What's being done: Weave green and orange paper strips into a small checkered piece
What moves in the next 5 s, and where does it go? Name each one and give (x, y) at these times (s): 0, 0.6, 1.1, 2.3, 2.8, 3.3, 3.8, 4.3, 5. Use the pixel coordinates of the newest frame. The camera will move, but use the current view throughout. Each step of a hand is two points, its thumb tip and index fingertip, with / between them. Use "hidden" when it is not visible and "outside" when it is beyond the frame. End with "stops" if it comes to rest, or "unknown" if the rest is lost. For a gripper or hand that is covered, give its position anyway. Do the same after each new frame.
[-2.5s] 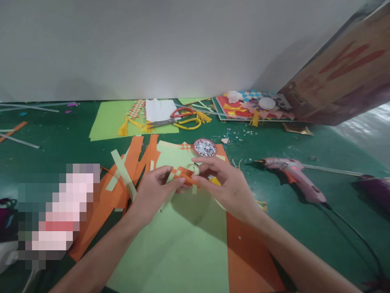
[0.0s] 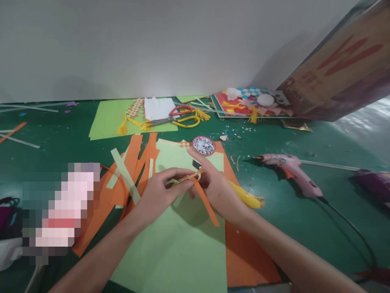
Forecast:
woven green and orange paper strips: (190, 177) (186, 171) (183, 171) (181, 174) (182, 179) (185, 177) (186, 175) (185, 174) (187, 172)
left hand: (194, 181)/(196, 176) (189, 175)/(179, 189) (189, 179)/(181, 187) (189, 176)/(190, 194) (195, 180)/(194, 204) (182, 169)/(175, 188) (187, 168)/(188, 188) (183, 167)/(182, 195) (183, 173)/(181, 191)
right hand: (186, 183)/(188, 150) (188, 183)/(182, 153) (192, 176)/(188, 158) (194, 172)/(186, 172) (191, 173)/(184, 175) (193, 170)/(193, 179) (192, 170)/(191, 177) (191, 169)/(189, 173) (197, 167)/(195, 167)

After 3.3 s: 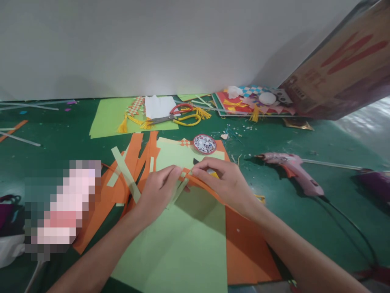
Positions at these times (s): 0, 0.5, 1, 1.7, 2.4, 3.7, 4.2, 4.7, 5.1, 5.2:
woven green and orange paper strips: (186, 175) (187, 174) (186, 172) (187, 170) (193, 231) (193, 231) (193, 231) (180, 190) (184, 204) (185, 203)
left hand: (182, 167)/(176, 187) (188, 166)/(188, 186) (183, 165)/(183, 193) (183, 171)/(182, 189) (150, 213)/(166, 196) outside/(263, 276) (189, 221)/(220, 225) (170, 205)/(171, 205) (174, 202)/(175, 198) (178, 205)/(175, 199)
right hand: (193, 168)/(194, 178) (193, 168)/(191, 175) (192, 167)/(189, 172) (198, 165)/(195, 165) (227, 177)/(203, 160) (193, 279)/outside (242, 262)/(226, 269) (191, 194)/(175, 190) (195, 197)/(189, 197) (195, 198)/(190, 198)

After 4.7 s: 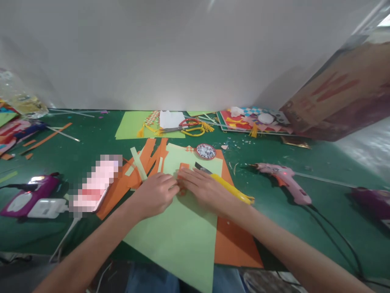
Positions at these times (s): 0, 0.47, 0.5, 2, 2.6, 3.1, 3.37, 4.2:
woven green and orange paper strips: (183, 183) (184, 193) (185, 193) (190, 199) (189, 200) (191, 210) stops
left hand: (173, 191)/(174, 193) (177, 188)/(177, 187) (179, 191)/(178, 188) (182, 192)/(181, 187) (184, 190)/(185, 191) (190, 201)/(190, 201) (189, 204)/(189, 202) (188, 200)/(191, 197)
right hand: (191, 185)/(178, 182) (194, 188)/(189, 189) (194, 188)/(190, 189) (188, 195)/(190, 189) (191, 191)/(193, 195) (190, 199)/(197, 206) (190, 200)/(197, 207) (192, 197)/(197, 204)

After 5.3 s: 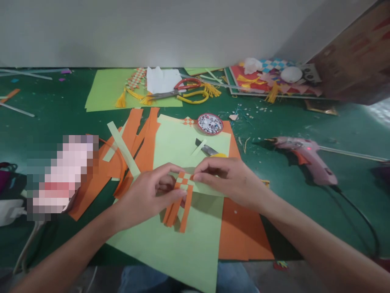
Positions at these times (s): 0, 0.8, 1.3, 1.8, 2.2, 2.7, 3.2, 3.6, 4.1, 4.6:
woven green and orange paper strips: (184, 185) (180, 180) (179, 178) (180, 180) (184, 184) (186, 189) (186, 193) (187, 198) stops
left hand: (185, 191)/(186, 179) (187, 186)/(185, 178) (193, 192)/(189, 176) (186, 178)/(168, 192) (189, 186)/(184, 182) (188, 188)/(184, 185) (184, 186)/(179, 189) (188, 198)/(182, 189) (189, 199)/(182, 192) (187, 190)/(181, 190)
right hand: (193, 174)/(194, 182) (190, 175)/(195, 184) (191, 174)/(197, 184) (190, 175)/(196, 187) (189, 179)/(194, 188) (189, 180)/(196, 189) (190, 181)/(196, 190) (190, 184)/(194, 193) (189, 184)/(194, 193) (190, 182)/(194, 190)

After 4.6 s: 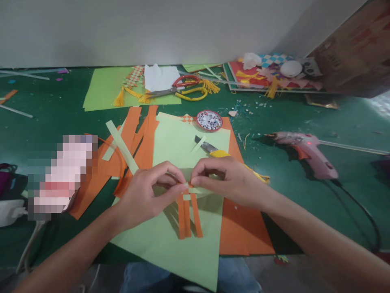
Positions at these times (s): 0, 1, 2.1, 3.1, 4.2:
woven green and orange paper strips: (188, 194) (182, 180) (182, 181) (179, 180) (178, 183)
left hand: (186, 186)/(181, 187) (195, 192)/(190, 172) (184, 178)/(163, 192) (180, 175)/(166, 190) (179, 172)/(166, 191)
right hand: (189, 179)/(194, 187) (191, 171)/(195, 180) (191, 171)/(197, 182) (193, 174)/(170, 171) (190, 175)/(175, 175)

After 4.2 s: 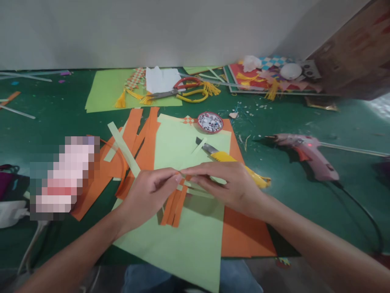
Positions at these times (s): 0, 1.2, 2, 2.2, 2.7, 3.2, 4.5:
woven green and orange paper strips: (180, 185) (174, 168) (174, 168) (173, 168) (173, 169) (171, 168) (187, 180)
left hand: (181, 173)/(168, 192) (182, 171)/(181, 174) (179, 169)/(177, 179) (179, 169)/(177, 179) (178, 170)/(175, 181) (174, 167)/(175, 178) (185, 175)/(180, 188)
right hand: (192, 177)/(177, 177) (192, 172)/(199, 175) (194, 167)/(202, 169) (194, 166)/(201, 167) (195, 165)/(203, 173) (192, 171)/(197, 171) (188, 169)/(195, 177)

